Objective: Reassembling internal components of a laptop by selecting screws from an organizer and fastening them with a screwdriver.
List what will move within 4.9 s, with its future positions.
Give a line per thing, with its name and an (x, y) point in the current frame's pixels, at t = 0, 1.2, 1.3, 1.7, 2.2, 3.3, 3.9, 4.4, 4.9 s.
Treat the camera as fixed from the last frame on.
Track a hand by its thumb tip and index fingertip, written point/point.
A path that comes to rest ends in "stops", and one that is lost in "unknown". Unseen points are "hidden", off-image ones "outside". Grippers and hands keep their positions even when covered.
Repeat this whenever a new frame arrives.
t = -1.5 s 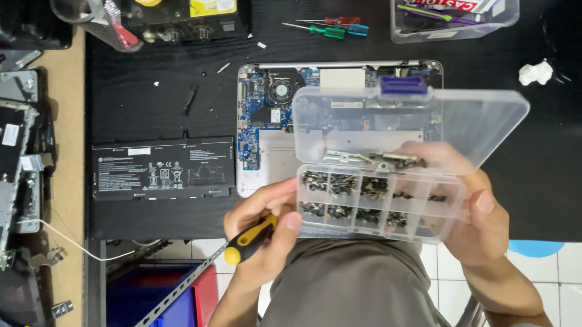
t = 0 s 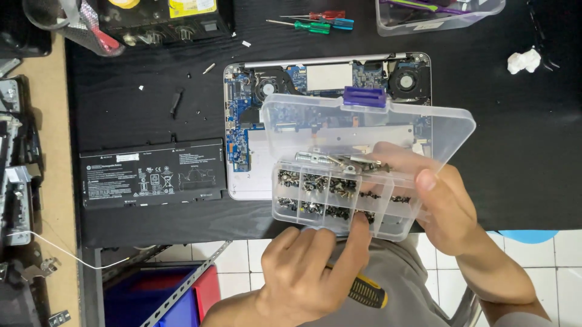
clear plastic screw organizer box: (352, 173) (348, 170) (346, 168) (347, 172) (346, 172) (348, 170) (340, 170) (340, 174) (350, 169)
yellow and black screwdriver: (359, 288) (358, 285) (356, 284) (356, 287) (357, 286) (354, 290) (352, 281) (252, 234) (263, 237)
left hand: (355, 234)/(363, 223) (347, 234)/(365, 215) (344, 237)/(364, 212) (345, 243)/(362, 211) (343, 239)/(363, 219) (351, 232)/(359, 226) (338, 229)/(355, 213) (287, 209)/(281, 170) (298, 208)/(302, 174)
right hand: (423, 170)/(361, 180) (417, 167)/(359, 183) (416, 166)/(360, 178) (417, 168)/(358, 184) (415, 166)/(356, 184) (417, 165)/(357, 184) (406, 167)/(353, 176) (403, 155)/(357, 149) (349, 212)/(342, 200)

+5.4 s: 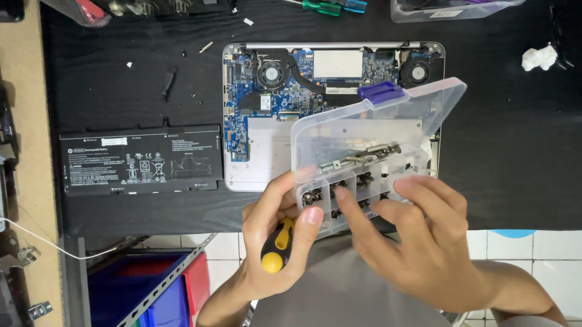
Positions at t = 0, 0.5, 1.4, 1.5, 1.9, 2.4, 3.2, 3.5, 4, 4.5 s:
clear plastic screw organizer box: (366, 165) (371, 170) (358, 154) (361, 152) (371, 153) (385, 160) (347, 127) (427, 148) (519, 176) (545, 179)
yellow and black screwdriver: (280, 243) (276, 230) (280, 229) (276, 223) (279, 218) (296, 224) (255, 178) (348, 166) (419, 138) (380, 133)
left hand: (318, 209)/(317, 172) (315, 203)/(321, 169) (313, 200)/(312, 165) (311, 199)/(313, 162) (315, 197)/(319, 160) (330, 203)/(332, 165) (291, 164)/(296, 136) (371, 165)/(378, 143) (392, 157)/(392, 128) (355, 149)/(350, 126)
right hand: (350, 202)/(338, 196) (369, 180)/(369, 193) (337, 161)/(360, 185) (341, 166)/(352, 183) (350, 168)/(360, 188) (349, 168)/(366, 195) (483, 148)/(470, 113) (467, 179)/(443, 159) (559, 215)/(538, 187) (570, 212)/(546, 208)

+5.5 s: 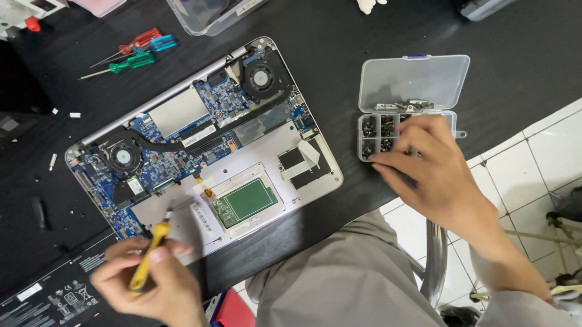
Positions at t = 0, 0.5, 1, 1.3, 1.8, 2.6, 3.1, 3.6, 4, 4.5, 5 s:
clear plastic screw organizer box: (408, 112) (408, 112) (408, 112) (408, 112) (404, 107) (394, 116) (392, 108) (393, 113) (397, 116) (397, 122) (386, 129)
yellow and black screwdriver: (155, 247) (213, 227) (221, 224) (220, 223) (182, 230) (178, 232) stops
left hand: (158, 248)/(139, 256) (228, 224)/(219, 218) (252, 229)/(239, 215) (247, 227)/(235, 215) (218, 226)/(183, 206) (312, 176)/(303, 136) (313, 151)/(319, 116) (342, 151)/(330, 116) (415, 197)/(377, 139) (294, 152)/(320, 144) (268, 152)/(323, 132)
right hand: (375, 166)/(376, 157) (405, 148)/(395, 137) (362, 154)/(370, 148) (414, 130)/(415, 117) (452, 123)/(445, 109) (452, 141)/(446, 126) (462, 131)/(426, 97) (453, 140)/(416, 122) (455, 143)/(416, 127) (458, 145)/(413, 131) (445, 151)/(411, 131)

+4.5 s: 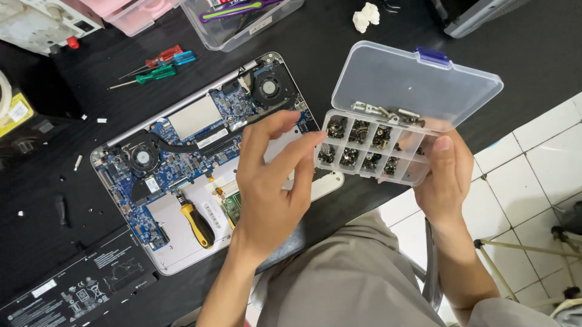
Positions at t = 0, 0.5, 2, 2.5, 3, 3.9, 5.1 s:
clear plastic screw organizer box: (391, 121) (382, 129) (363, 142) (360, 143) (357, 156) (339, 153) (332, 152)
left hand: (301, 146)/(324, 137) (279, 145)/(326, 127) (260, 162)/(307, 151) (343, 189)/(339, 170) (344, 177)/(366, 179) (373, 166)/(368, 168) (364, 167)/(357, 179)
right hand: (445, 139)/(407, 131) (435, 146)/(405, 132) (421, 154)/(393, 140) (422, 163)/(391, 144) (419, 184)/(385, 158) (398, 177)/(366, 157) (388, 179)/(357, 158)

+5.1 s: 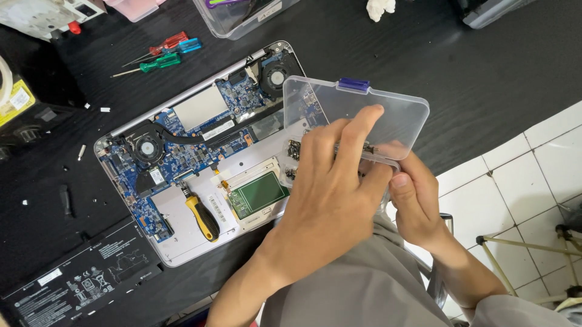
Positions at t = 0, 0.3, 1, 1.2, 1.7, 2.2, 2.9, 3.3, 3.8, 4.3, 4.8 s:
clear plastic screw organizer box: (346, 147) (344, 147) (352, 139) (381, 116) (396, 97) (389, 88) stops
left hand: (377, 163)/(369, 175) (369, 172)/(367, 175) (378, 156)/(372, 164) (396, 190)/(386, 189) (371, 226)/(336, 184) (365, 230)/(310, 199) (339, 211)/(267, 178) (341, 223)/(250, 223) (321, 217)/(246, 247) (326, 236)/(292, 215) (301, 214)/(278, 190)
right hand: (401, 176)/(367, 153) (400, 173)/(364, 153) (404, 156)/(373, 140) (431, 134)/(407, 119) (443, 109)/(432, 115) (428, 143)/(433, 124) (387, 134)/(391, 124) (364, 236)/(350, 209) (341, 219)/(338, 213) (336, 229)/(342, 218) (311, 213)/(317, 211)

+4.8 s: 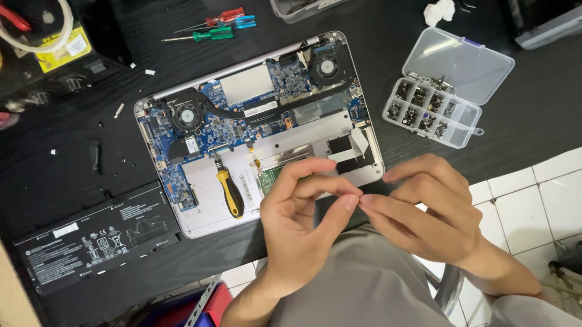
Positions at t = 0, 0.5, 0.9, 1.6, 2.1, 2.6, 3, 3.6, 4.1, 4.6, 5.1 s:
yellow and black screwdriver: (228, 188) (228, 188) (228, 188) (228, 187) (217, 217) (239, 284) (245, 290) (248, 287) (249, 283) (237, 238) (228, 228)
tiny metal screw: hidden (350, 204) (359, 223) (365, 228) (346, 239) (327, 244) (329, 243) (326, 238) (316, 223) (307, 214) (298, 228)
left hand: (352, 196)/(333, 169) (340, 205)/(317, 178) (338, 230)/(326, 212) (200, 234)/(230, 185) (217, 221)/(202, 218) (244, 296)/(210, 280) (253, 294)/(220, 287) (262, 295)/(223, 283) (267, 279)/(237, 270) (240, 248)/(220, 230) (221, 238)/(215, 215)
right hand: (362, 197)/(368, 195) (357, 200)/(359, 201) (365, 221)/(364, 222) (361, 226)/(362, 234) (346, 235)/(343, 240) (330, 241)/(329, 241) (332, 240)/(330, 239) (329, 236)/(326, 235) (318, 221)/(320, 218) (312, 213)/(312, 207) (337, 214)/(328, 200)

